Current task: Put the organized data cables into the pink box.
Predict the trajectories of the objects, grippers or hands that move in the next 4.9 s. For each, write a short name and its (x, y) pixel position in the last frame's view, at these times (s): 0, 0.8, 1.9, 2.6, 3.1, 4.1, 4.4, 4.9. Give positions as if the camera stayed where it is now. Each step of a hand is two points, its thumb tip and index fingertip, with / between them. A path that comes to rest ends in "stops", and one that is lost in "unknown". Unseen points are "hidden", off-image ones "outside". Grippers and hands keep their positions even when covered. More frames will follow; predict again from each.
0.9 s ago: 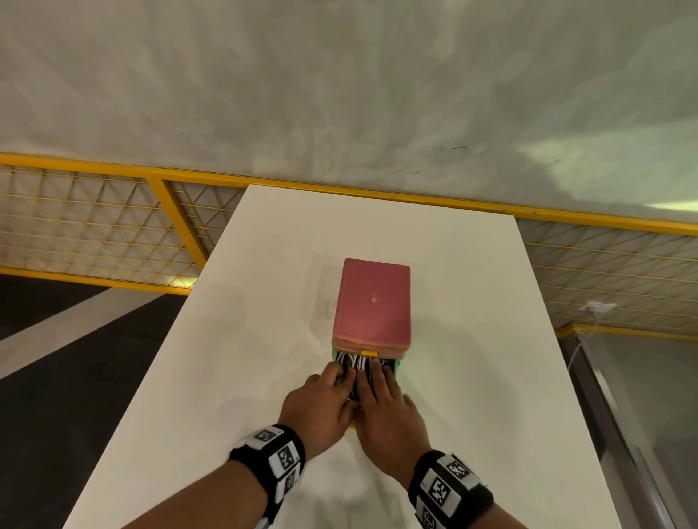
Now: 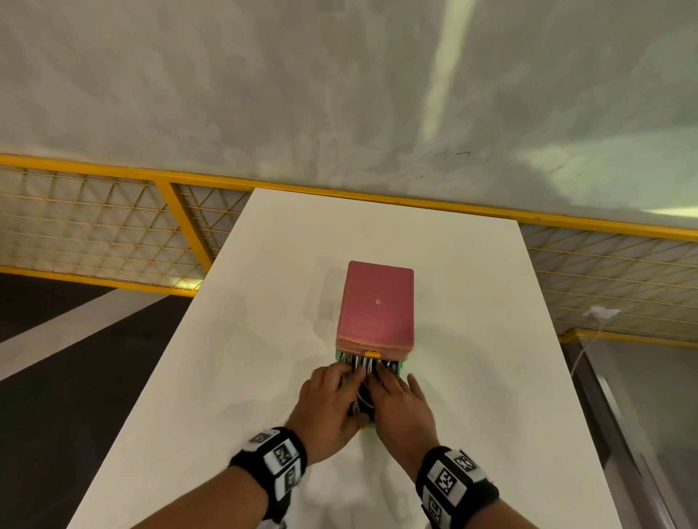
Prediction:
green drawer with yellow handle: (368, 388) (365, 387) (365, 390) (366, 384) (368, 380) (371, 375) stops
left hand: (363, 420)/(361, 375) (355, 435)/(358, 432) (353, 411)/(353, 404) (340, 410)/(361, 402) (348, 403)/(368, 397) (355, 394)/(359, 395) (352, 396)/(367, 377) (360, 376)/(356, 337)
right hand: (374, 422)/(367, 388) (362, 420)/(362, 381) (366, 430)/(368, 389) (367, 421)/(367, 385) (381, 410)/(371, 376) (382, 397)/(377, 396) (385, 400)/(379, 393) (382, 393)/(391, 340)

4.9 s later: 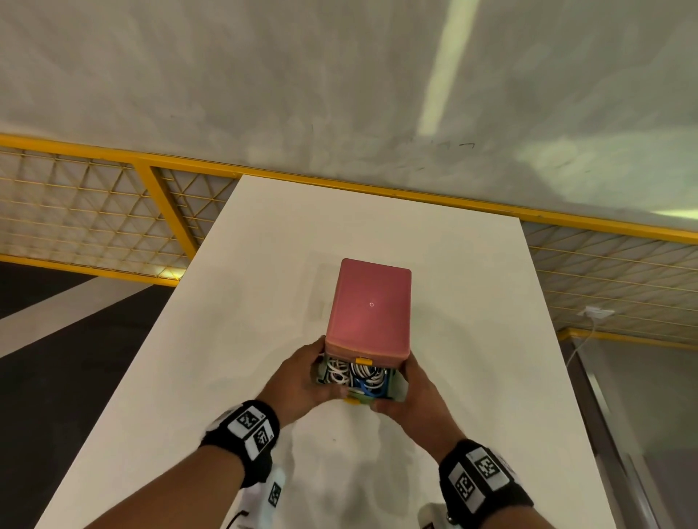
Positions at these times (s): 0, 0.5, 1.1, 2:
green drawer with yellow handle: (359, 383) (362, 379) (362, 378) (362, 368)
left hand: (351, 387)/(348, 344) (343, 362)/(329, 351) (342, 369)/(333, 346) (333, 363)/(330, 356)
right hand: (375, 406)/(385, 349) (377, 390)/(394, 349) (374, 384)/(394, 354) (392, 369)/(397, 363)

